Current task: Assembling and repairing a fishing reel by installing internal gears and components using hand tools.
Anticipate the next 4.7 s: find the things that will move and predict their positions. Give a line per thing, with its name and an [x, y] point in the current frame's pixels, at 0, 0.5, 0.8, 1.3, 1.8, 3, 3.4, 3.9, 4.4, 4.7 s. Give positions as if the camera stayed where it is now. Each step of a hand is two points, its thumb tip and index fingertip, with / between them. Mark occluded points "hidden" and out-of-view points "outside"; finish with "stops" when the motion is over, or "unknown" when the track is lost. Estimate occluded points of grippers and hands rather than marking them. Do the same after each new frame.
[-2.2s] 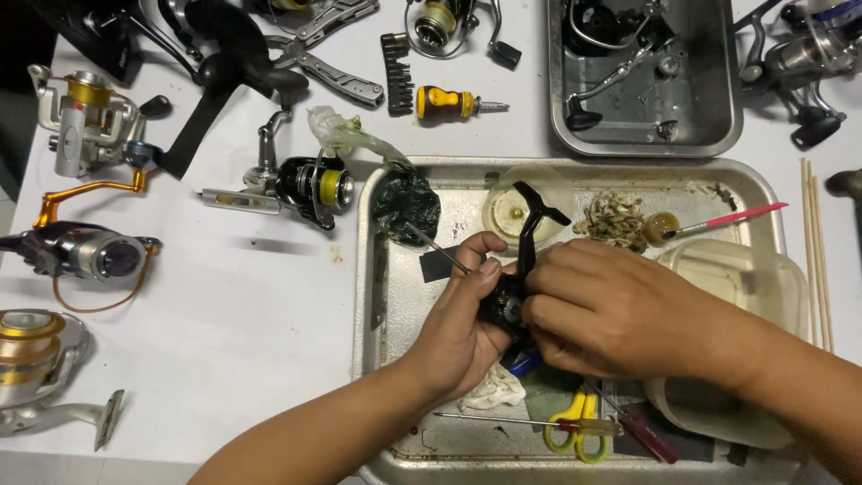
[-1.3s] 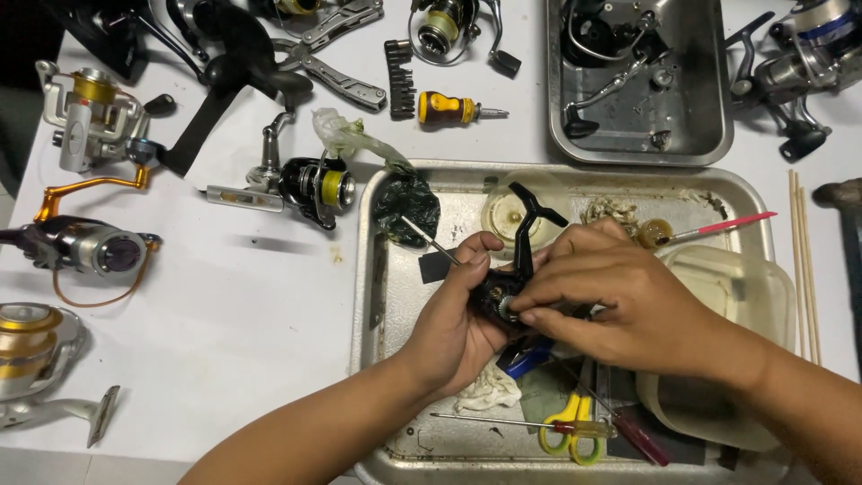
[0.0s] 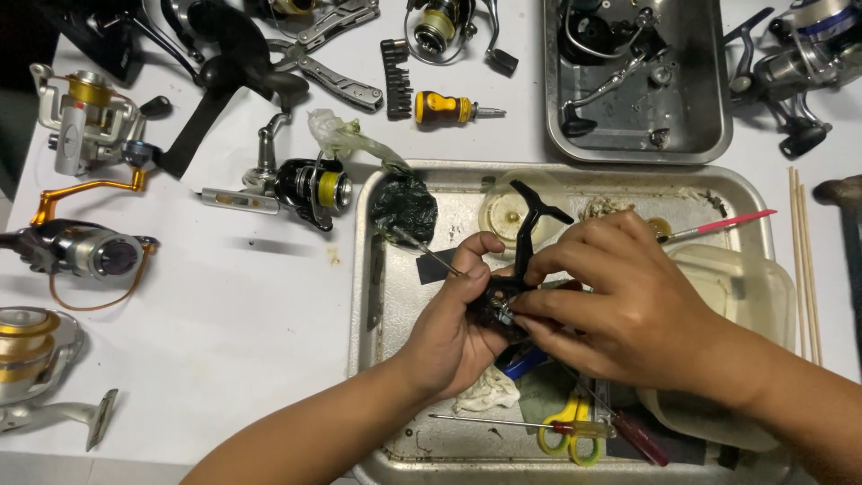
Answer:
black fishing reel body with shaft: [501, 303] [511, 327] [514, 346] [515, 350] [514, 352] [517, 347] [516, 346] [534, 294] stops
left hand: [484, 267]/[497, 249] [509, 267]/[531, 272] [529, 288]/[572, 300] [533, 292]/[537, 304] [534, 293]/[538, 302] [533, 272]/[562, 297] [523, 267]/[552, 292] [523, 318]/[556, 250] stops
right hand: [519, 324]/[522, 303] [559, 261]/[549, 230] [503, 234]/[489, 229] [493, 218]/[494, 235] [499, 223]/[494, 236] [533, 236]/[515, 237] [543, 235]/[516, 228] [611, 210]/[590, 205] [613, 217]/[594, 215] [611, 217]/[593, 215]

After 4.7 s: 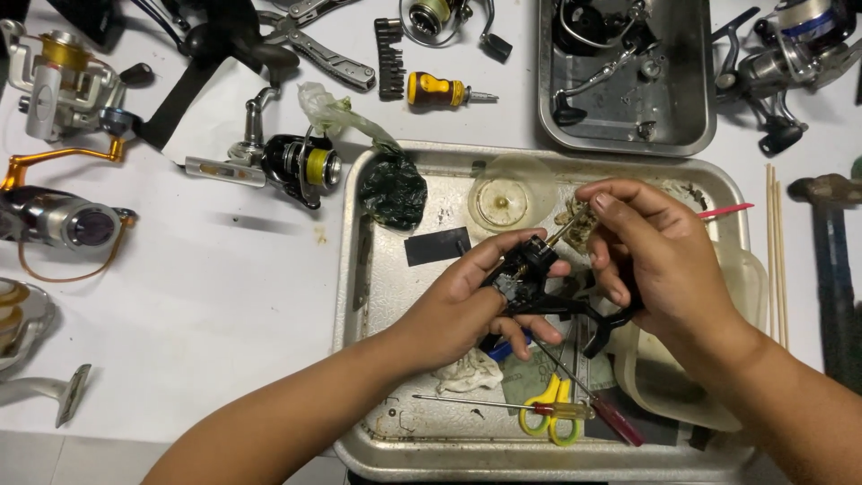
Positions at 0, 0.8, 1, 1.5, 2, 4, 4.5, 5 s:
black fishing reel body with shaft: [520, 279] [518, 278] [519, 276] [517, 274] [491, 261] [432, 235] [411, 219] [411, 209]
crumpled white rag: [469, 370] [469, 370] [469, 370] [469, 370] [469, 370] [469, 370] [443, 352] [604, 369]
left hand: [512, 296]/[544, 233] [508, 292]/[544, 233] [511, 286]/[543, 232] [513, 284]/[545, 234] [467, 228]/[501, 213] [405, 238]/[446, 216] [376, 216]/[422, 172] [374, 206]/[416, 168]
right hand: [600, 202]/[582, 200] [591, 203]/[571, 203] [590, 201]/[571, 200] [589, 200]/[569, 198] [586, 196]/[603, 128] [500, 176]/[509, 132] [490, 365]/[458, 338] [634, 382]/[637, 354]

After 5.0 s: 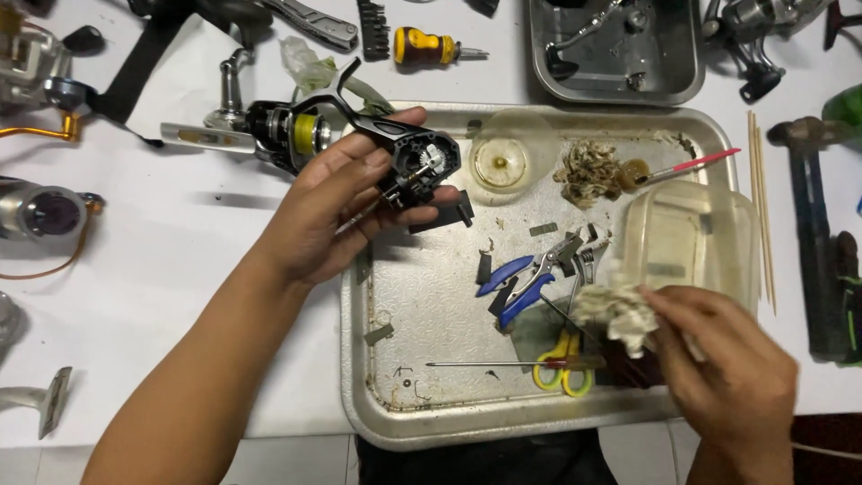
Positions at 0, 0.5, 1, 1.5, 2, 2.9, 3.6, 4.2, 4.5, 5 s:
black fishing reel body with shaft: [422, 162] [450, 187] [450, 188] [443, 185] [446, 198] [431, 176] [449, 198] [449, 196] [446, 197] [442, 201]
crumpled white rag: [617, 314] [526, 337] [520, 339] [495, 353] stops
blue-handled pliers: [527, 278] [527, 278] [527, 278] [527, 278] [527, 278] [527, 278] [525, 274] [558, 328] [576, 334] [573, 333]
left hand: [386, 158]/[421, 120] [418, 183]/[447, 146] [423, 182]/[452, 145] [421, 177]/[450, 140] [423, 185]/[451, 147] [391, 158]/[426, 134] [422, 188]/[449, 156] [424, 190]/[451, 158] [423, 187]/[451, 152] [418, 187]/[447, 158]
right hand: [649, 323]/[652, 295] [550, 361]/[559, 351] [545, 365]/[548, 349] [524, 364]/[519, 345] [585, 371]/[570, 348] [662, 191]/[660, 180] [560, 263]/[560, 247] [625, 336]/[607, 317] [656, 358]/[636, 332] [634, 365]/[632, 344]

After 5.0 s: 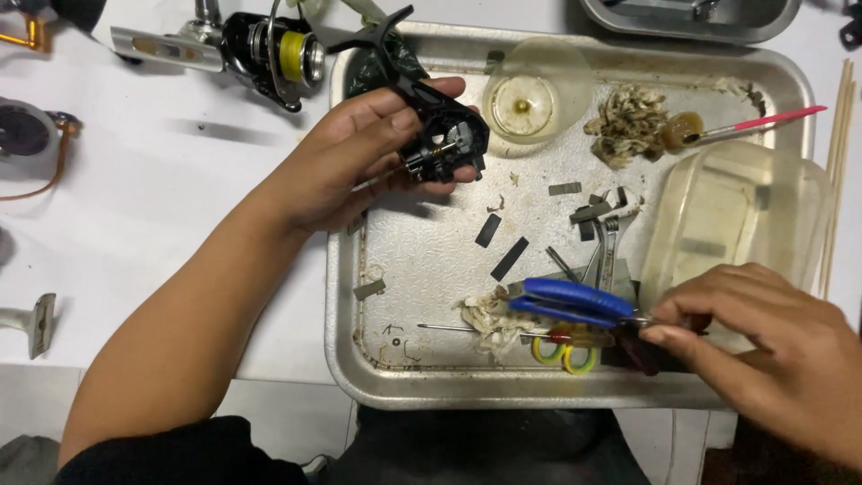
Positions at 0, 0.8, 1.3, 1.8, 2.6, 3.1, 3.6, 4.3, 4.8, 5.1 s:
black fishing reel body with shaft: [448, 140] [450, 133] [389, 69] [393, 67] [398, 77] [399, 77] [406, 82] [419, 111] [434, 126] [445, 130]
blue-handled pliers: [586, 306] [523, 309] [528, 308] [528, 308] [528, 308] [528, 308] [528, 308] [528, 308] [528, 308] [514, 303]
round translucent plastic cup: [535, 97] [535, 97] [535, 97] [545, 95] [598, 142] [537, 192] stops
left hand: [417, 118]/[460, 88] [416, 111]/[466, 79] [306, 28]/[391, 10] [322, 20]/[396, 16] [334, 27]/[396, 39] [338, 25]/[393, 44] [347, 26]/[397, 41] [366, 66]/[417, 67] [379, 96]/[433, 73] [397, 96]/[449, 78]
right hand: [651, 347]/[653, 325] [571, 334]/[574, 315] [641, 159]/[648, 138] [592, 135]/[590, 125] [655, 191]/[661, 168] [653, 150]/[641, 124] [654, 111]/[655, 95] [690, 115]/[692, 84] [653, 328]/[646, 309] [525, 373]/[531, 313]

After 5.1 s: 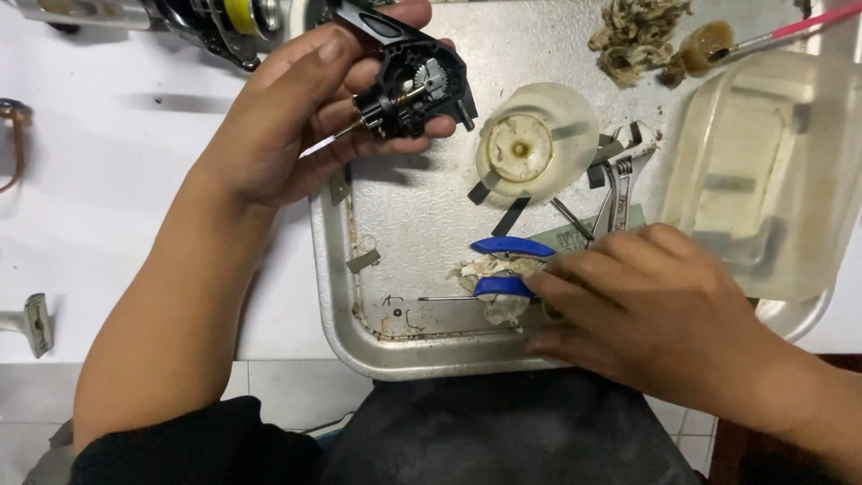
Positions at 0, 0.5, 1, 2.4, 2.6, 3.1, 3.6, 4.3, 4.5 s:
black fishing reel body with shaft: [419, 81] [425, 87] [426, 84] [421, 88] [422, 90] [423, 89] [352, 19] outside outside
crumpled white rag: [496, 283] [502, 263] [641, 227] [630, 231] [611, 262] [581, 238] stops
blue-handled pliers: [519, 267] [537, 250] [675, 181] [729, 206] [666, 261] [729, 215] outside [504, 28] [499, 21]
left hand: [349, 45]/[420, 15] [360, 48]/[430, 22] [357, 43]/[427, 21] [356, 43]/[425, 21] [358, 47]/[427, 22] [359, 48]/[430, 23] outside outside outside
right hand: [534, 341]/[537, 278] [547, 275]/[542, 252] [698, 219]/[682, 189] [718, 239]/[720, 191] [692, 280]/[664, 243] [753, 206]/[720, 198] outside [504, 26]/outside [519, 0]/outside

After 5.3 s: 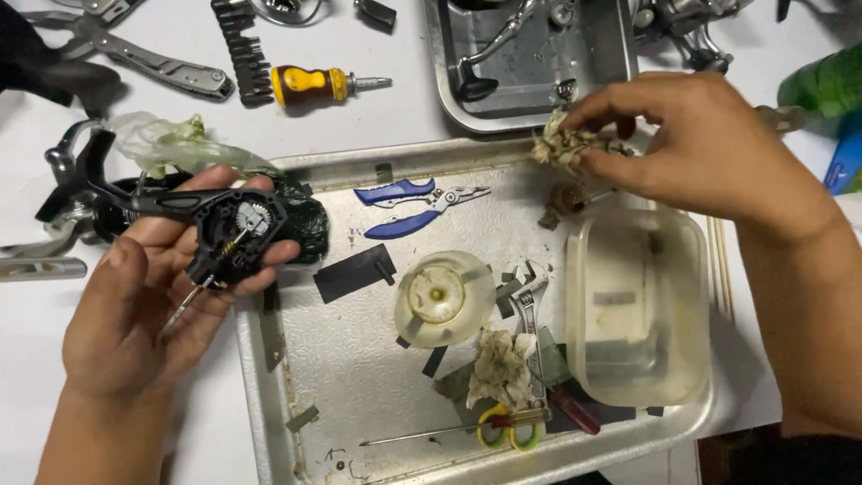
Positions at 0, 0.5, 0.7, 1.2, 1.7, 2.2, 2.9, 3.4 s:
black fishing reel body with shaft: [240, 229] [260, 231] [271, 234] [233, 233] [254, 244] [283, 253] [283, 251] [278, 235]
crumpled white rag: [501, 368] [501, 368] [501, 368] [501, 368] [498, 352] [594, 228] [479, 383] [479, 383]
round translucent plastic cup: [443, 298] [443, 298] [455, 258] [384, 259] [394, 266] stops
brown stained shredded rag: [572, 143] [519, 182] stops
left hand: [131, 246]/[228, 181] [159, 248]/[254, 178] [178, 250]/[264, 180] [118, 261]/[228, 177] [147, 266]/[247, 190] [188, 280]/[274, 194] [199, 263]/[278, 192] [172, 238]/[266, 190]
right hand: [587, 158]/[567, 125] [517, 303]/[478, 279] [529, 275]/[511, 259] [444, 261]/[433, 249] [505, 373]/[498, 349] [648, 229]/[593, 226] [562, 412]/[528, 365] [728, 226]/[739, 198]

